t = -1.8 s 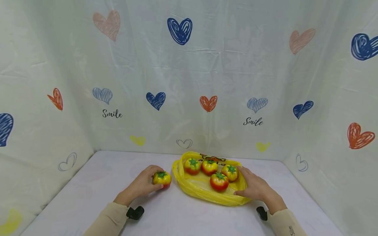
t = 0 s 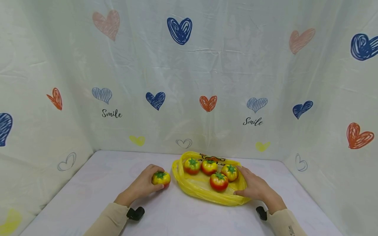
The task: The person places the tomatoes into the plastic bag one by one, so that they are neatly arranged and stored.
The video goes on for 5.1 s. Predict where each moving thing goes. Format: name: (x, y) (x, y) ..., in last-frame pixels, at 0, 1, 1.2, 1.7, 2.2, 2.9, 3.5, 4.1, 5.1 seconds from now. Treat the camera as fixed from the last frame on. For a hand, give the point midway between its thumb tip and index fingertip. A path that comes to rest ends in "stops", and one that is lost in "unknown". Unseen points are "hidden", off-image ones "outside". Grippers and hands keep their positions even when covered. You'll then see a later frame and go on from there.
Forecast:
yellow and red tomato: (161, 179) (160, 176) (160, 176) (160, 174) (160, 173) (162, 173) (166, 173) (169, 173) (184, 171)

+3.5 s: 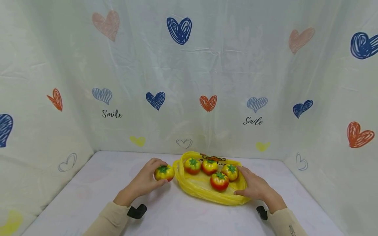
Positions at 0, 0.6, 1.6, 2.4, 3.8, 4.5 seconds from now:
yellow and red tomato: (166, 173) (170, 173) (185, 171) (194, 169) (200, 175) (201, 177)

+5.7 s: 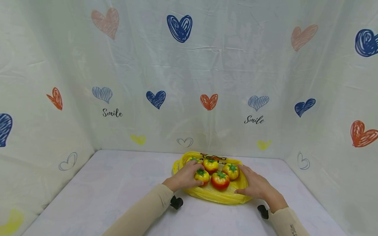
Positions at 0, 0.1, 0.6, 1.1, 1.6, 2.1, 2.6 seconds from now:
left hand: (202, 180) (202, 179) (202, 179) (202, 178) (202, 178) (196, 178) (183, 178)

